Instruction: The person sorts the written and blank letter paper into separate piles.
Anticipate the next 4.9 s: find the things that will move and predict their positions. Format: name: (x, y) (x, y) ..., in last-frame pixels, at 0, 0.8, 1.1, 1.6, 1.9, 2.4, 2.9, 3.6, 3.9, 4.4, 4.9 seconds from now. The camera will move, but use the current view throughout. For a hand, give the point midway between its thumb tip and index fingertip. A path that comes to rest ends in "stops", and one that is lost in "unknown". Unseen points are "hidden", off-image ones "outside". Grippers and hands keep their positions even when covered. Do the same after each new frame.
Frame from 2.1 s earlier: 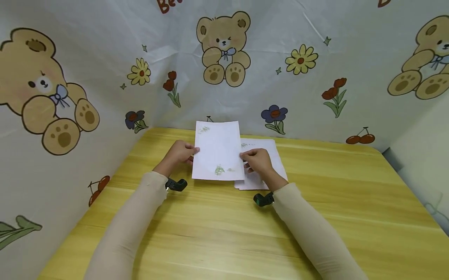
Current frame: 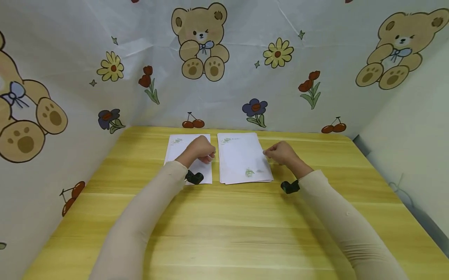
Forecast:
written floral letter paper: (243, 157) (243, 157) (246, 156) (254, 147) (263, 143) (293, 146) (312, 157) (313, 163) stops
left hand: (215, 153) (222, 155) (222, 155) (227, 151) (240, 147) (271, 149) (290, 157) (291, 160) (286, 156) (254, 147) (225, 148)
right hand: (269, 154) (270, 157) (268, 156) (275, 151) (286, 148) (316, 152) (335, 162) (340, 169) (339, 165) (291, 149) (273, 151)

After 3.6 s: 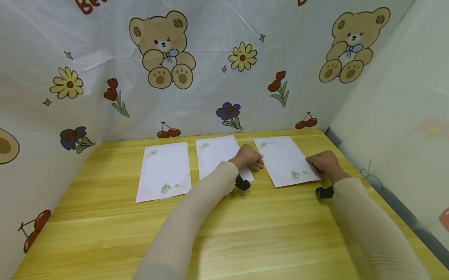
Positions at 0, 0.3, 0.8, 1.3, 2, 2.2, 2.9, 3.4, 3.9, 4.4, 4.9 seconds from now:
blank floral letter paper: (219, 156) (219, 156) (219, 156) (219, 156) (219, 156) (214, 163) (214, 157) (207, 152) (183, 154) (153, 159) (147, 169)
left hand: (266, 159) (262, 155) (230, 150) (201, 153) (199, 157) (199, 157) (199, 157) (197, 154) (176, 152) (148, 156) (142, 165)
right hand: (313, 162) (311, 158) (266, 148) (249, 152) (245, 154) (243, 153) (242, 151) (238, 145) (219, 146) (193, 153) (188, 161)

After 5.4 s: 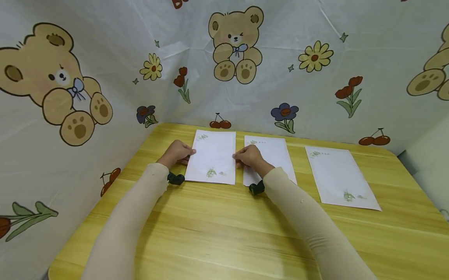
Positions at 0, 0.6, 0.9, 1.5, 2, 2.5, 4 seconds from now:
written floral letter paper: (270, 159) (270, 159) (270, 159) (270, 159) (270, 159) (270, 159) (298, 155)
left hand: (196, 153) (193, 149) (210, 144) (246, 153) (248, 153) (248, 153) (275, 148)
right hand: (237, 158) (239, 158) (261, 156) (301, 159) (297, 158) (296, 157) (320, 154)

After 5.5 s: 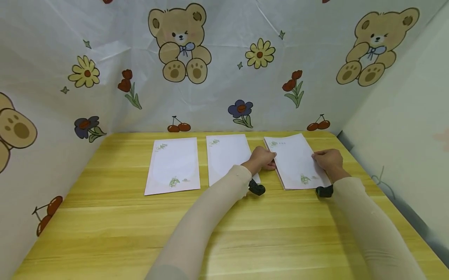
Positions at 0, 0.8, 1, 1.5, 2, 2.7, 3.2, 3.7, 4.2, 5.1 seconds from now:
blank floral letter paper: (229, 158) (229, 158) (229, 158) (229, 158) (229, 158) (234, 160) (230, 153) (216, 152) (191, 155) (167, 162)
left hand: (279, 156) (263, 145) (249, 140) (218, 145) (213, 149) (211, 150) (207, 145) (197, 145) (175, 148) (153, 153)
right hand: (319, 156) (311, 149) (290, 145) (257, 146) (254, 146) (253, 146) (251, 143) (240, 142) (221, 146) (198, 153)

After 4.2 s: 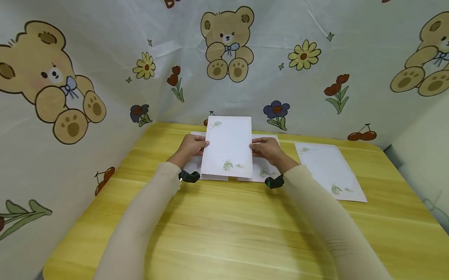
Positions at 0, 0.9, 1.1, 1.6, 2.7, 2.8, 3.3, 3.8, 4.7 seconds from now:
blank floral letter paper: (228, 146) (203, 149) (203, 150) (208, 145) stops
written floral letter paper: (261, 165) (261, 165) (261, 165) (261, 165) (261, 165) (261, 165) (261, 165) (269, 141) (278, 136)
left hand: (210, 141) (190, 143) (190, 145) (188, 142) (241, 147) (242, 147) (242, 147) (243, 146) (247, 141)
right hand: (254, 144) (231, 148) (230, 150) (237, 148) (292, 147) (293, 148) (291, 147) (290, 146) (297, 145)

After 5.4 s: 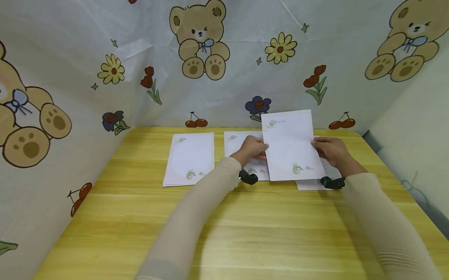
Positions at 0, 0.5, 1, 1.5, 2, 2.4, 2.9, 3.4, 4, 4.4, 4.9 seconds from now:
written floral letter paper: (291, 145) (309, 153) (312, 157) (304, 159) stops
left hand: (271, 146) (288, 150) (293, 156) (289, 153) (257, 137) (227, 141) (228, 145) (227, 145) (226, 145) (223, 144) (218, 144)
right hand: (317, 141) (333, 145) (339, 151) (341, 149) (305, 141) (277, 144) (276, 144) (275, 143) (270, 143) (270, 143) (264, 140)

